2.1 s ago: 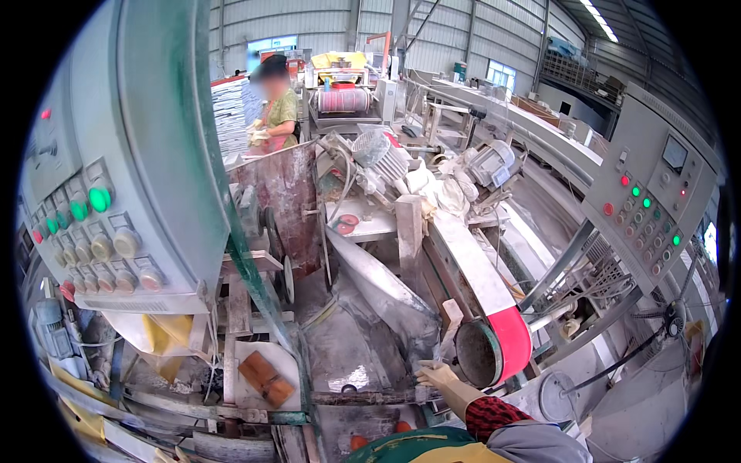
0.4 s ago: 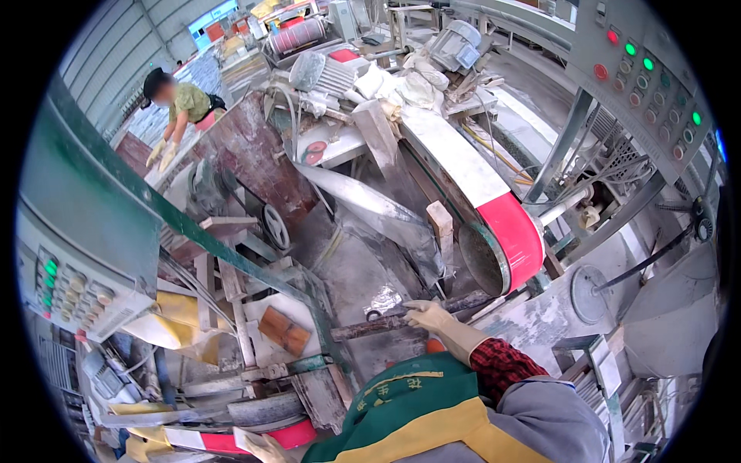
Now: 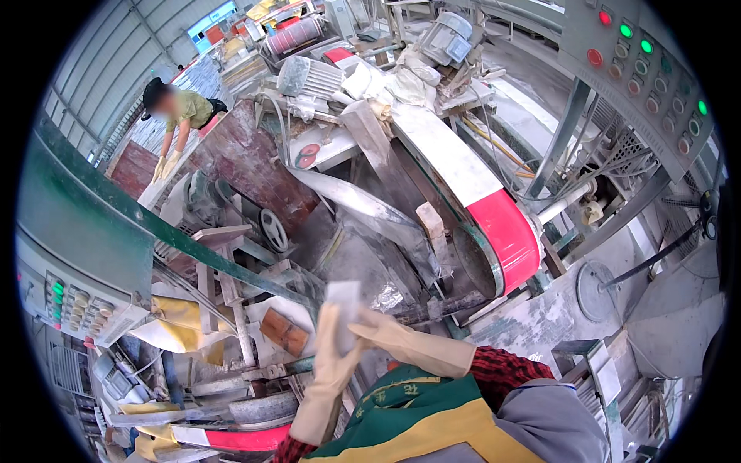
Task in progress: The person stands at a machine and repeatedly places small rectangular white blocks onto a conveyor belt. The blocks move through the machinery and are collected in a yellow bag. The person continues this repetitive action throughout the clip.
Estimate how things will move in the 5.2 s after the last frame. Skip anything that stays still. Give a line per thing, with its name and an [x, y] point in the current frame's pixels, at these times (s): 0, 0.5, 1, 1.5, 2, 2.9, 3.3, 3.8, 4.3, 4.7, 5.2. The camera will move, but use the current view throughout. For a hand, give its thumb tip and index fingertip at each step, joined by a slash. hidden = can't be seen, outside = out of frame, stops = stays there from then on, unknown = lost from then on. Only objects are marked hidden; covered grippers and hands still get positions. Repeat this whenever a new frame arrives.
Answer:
white rectangular stone tile: [344, 310] [445, 279] [454, 277] [451, 280] [439, 282] [483, 196] [483, 195] [479, 188] stops
white rectangular stone tile: hidden hidden hidden hidden hidden hidden hidden [616, 368] [616, 368] [605, 357] [557, 319]
white rectangular stone tile: hidden hidden hidden hidden hidden hidden hidden [618, 365] [618, 365] [605, 354] [553, 314]
left hand: [360, 342]/[336, 309] [445, 296]/[448, 280] [450, 282]/[459, 275] [446, 286]/[454, 277] [426, 246]/[421, 235] [345, 346]/[343, 339] [354, 333]/[353, 326] [345, 358]/[342, 362] [382, 340]/[381, 334] [356, 374]/[352, 367] [440, 345]/[438, 328]
right hand: [353, 329]/[349, 311] [456, 276]/[451, 280] [467, 258]/[458, 254] [466, 247]/[461, 233] [460, 290]/[443, 276] [478, 208]/[491, 201] [502, 203]/[500, 190] [512, 304]/[521, 286] [591, 392]/[621, 363] [592, 386]/[615, 350] [553, 343]/[573, 297]

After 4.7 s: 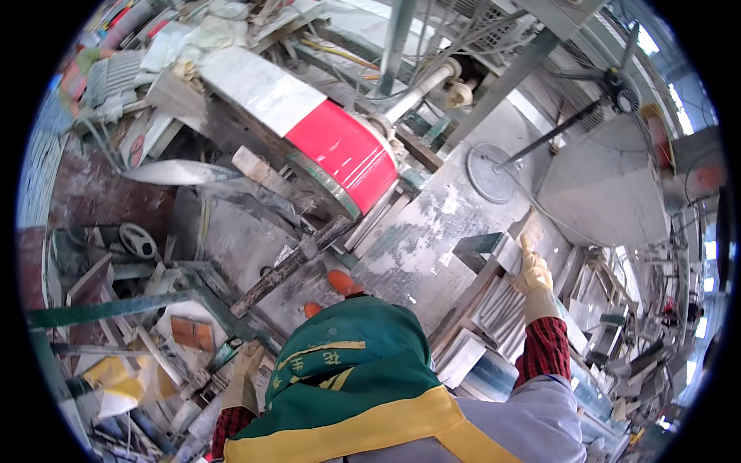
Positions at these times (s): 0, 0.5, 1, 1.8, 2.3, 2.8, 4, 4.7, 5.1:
white rectangular stone tile: [513, 257] [412, 240] [215, 324] [319, 143] [313, 114] [308, 116] [278, 182] [330, 125] [321, 126]
white rectangular stone tile: [511, 253] [400, 237] [186, 349] [198, 339] [198, 337] [192, 337] [182, 319] [204, 327] [203, 320]
left hand: [264, 349]/[260, 343] [302, 301]/[300, 280] [211, 320]/[214, 306] [196, 344]/[202, 331] [198, 342]/[205, 330] [197, 342]/[202, 326] [195, 312]/[199, 300] [207, 329]/[210, 322] [209, 318]/[213, 309]
right hand: [514, 281]/[529, 237] [437, 256]/[444, 196] [248, 305]/[216, 266] [336, 125]/[335, 126] [334, 106]/[336, 108] [341, 108]/[344, 107] [268, 190]/[291, 160] [340, 130]/[343, 120] [350, 126]/[348, 121]

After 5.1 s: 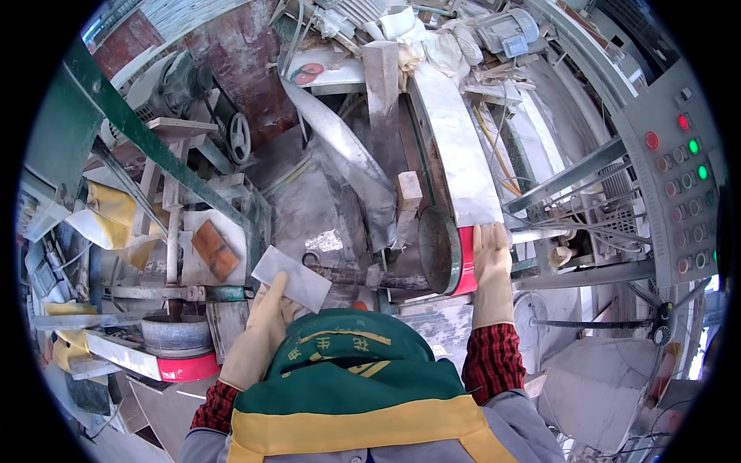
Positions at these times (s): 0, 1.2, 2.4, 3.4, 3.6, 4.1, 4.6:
white rectangular stone tile: [292, 278] [486, 230] [481, 223] stops
white rectangular stone tile: hidden [146, 366] [144, 368] [260, 287] [306, 287] [484, 259] [487, 241]
left hand: [286, 274]/[289, 268] [154, 348]/[139, 359] [169, 357]/[150, 356] [288, 324]/[266, 284] [260, 330]/[243, 296] [184, 355]/[163, 344] [187, 356]/[167, 346]
right hand: [498, 232]/[496, 224] [479, 238]/[501, 241] [352, 291]/[352, 270] [276, 300]/[276, 271] [327, 294]/[331, 254] [479, 266]/[508, 260] [480, 251]/[507, 247]

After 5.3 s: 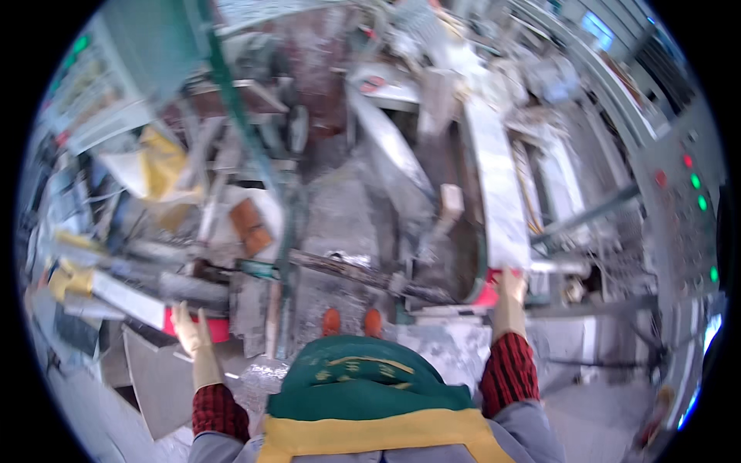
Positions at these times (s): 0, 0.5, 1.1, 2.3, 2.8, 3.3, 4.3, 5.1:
white rectangular stone tile: [152, 313] [138, 312] [169, 317] [509, 284] [511, 273] [509, 270] [514, 258] [512, 255]
left hand: [196, 314]/[179, 306] [167, 294]/[141, 304] [197, 312]/[174, 308] [188, 307]/[167, 294] [192, 311]/[170, 293] [197, 315]/[173, 298] [206, 319]/[182, 301] [214, 322]/[190, 305]
right hand: [501, 261]/[508, 260] [369, 252]/[371, 240] [363, 282]/[361, 273] [498, 290]/[521, 289] [498, 274]/[518, 278] [497, 270]/[517, 281] [490, 262]/[508, 247] [492, 257]/[505, 242]

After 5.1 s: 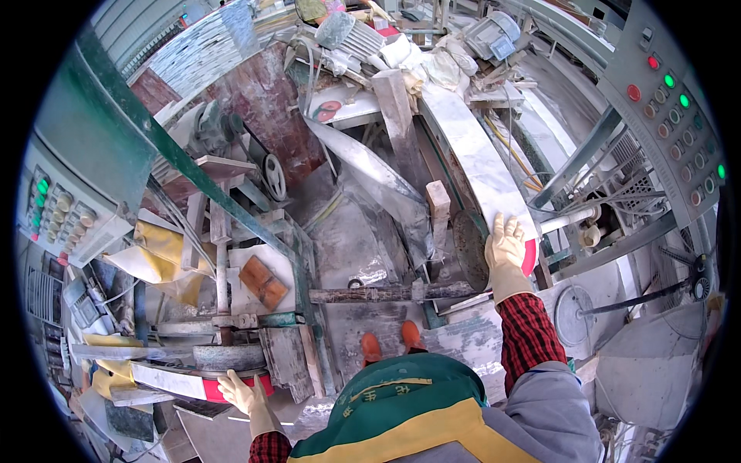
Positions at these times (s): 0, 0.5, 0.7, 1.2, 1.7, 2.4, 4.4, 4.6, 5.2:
white rectangular stone tile: hidden [196, 386] [196, 386] [196, 386] [195, 380] [309, 320] [516, 234] stops
left hand: [255, 380]/[229, 372] [259, 379]/[234, 371] [260, 380]/[236, 372] [213, 377]/[191, 379] [206, 373]/[188, 380] [330, 336]/[302, 306] [236, 373]/[210, 364] [238, 373]/[211, 364] [243, 373]/[215, 365]
right hand: [494, 235]/[502, 215] [494, 231]/[501, 211] [495, 231]/[500, 210] [484, 245]/[492, 223] [449, 326]/[450, 317] [333, 319]/[338, 298] [511, 242]/[538, 243] [508, 241]/[536, 242] [506, 247]/[519, 227]

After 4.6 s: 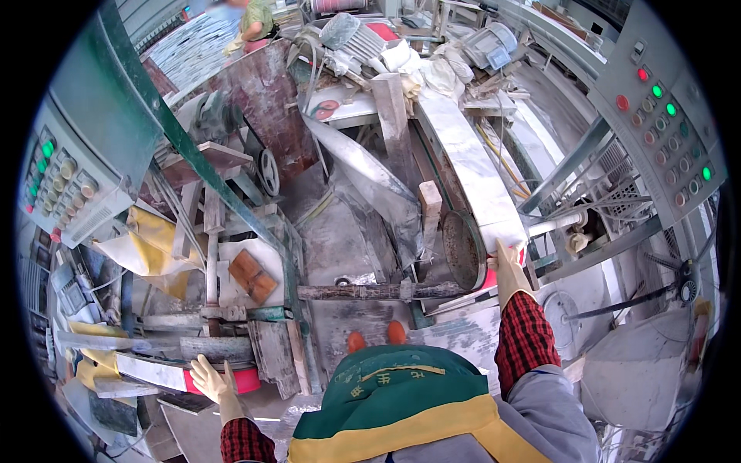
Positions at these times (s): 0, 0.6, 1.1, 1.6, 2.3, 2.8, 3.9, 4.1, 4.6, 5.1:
white rectangular stone tile: [502, 234] [501, 231] [500, 228] [495, 219] stops
white rectangular stone tile: hidden [174, 380] [174, 380] [174, 380] [206, 379] [339, 290] [451, 288] [490, 256] [503, 239] [502, 235]
left hand: [225, 366]/[198, 356] [231, 366]/[203, 357] [229, 364]/[204, 356] [179, 365]/[162, 378] [224, 379]/[198, 382] [356, 321]/[335, 291] [214, 362]/[188, 354] [216, 367]/[189, 358] [221, 367]/[193, 357] [226, 370]/[197, 361]
right hand: [497, 242]/[524, 244] [495, 246]/[508, 227] [487, 237]/[485, 220] [454, 307]/[453, 294] [411, 317]/[409, 306] [340, 301]/[337, 288] [456, 294]/[473, 272] [489, 262]/[512, 250] [503, 245]/[518, 241] [500, 239]/[514, 241]

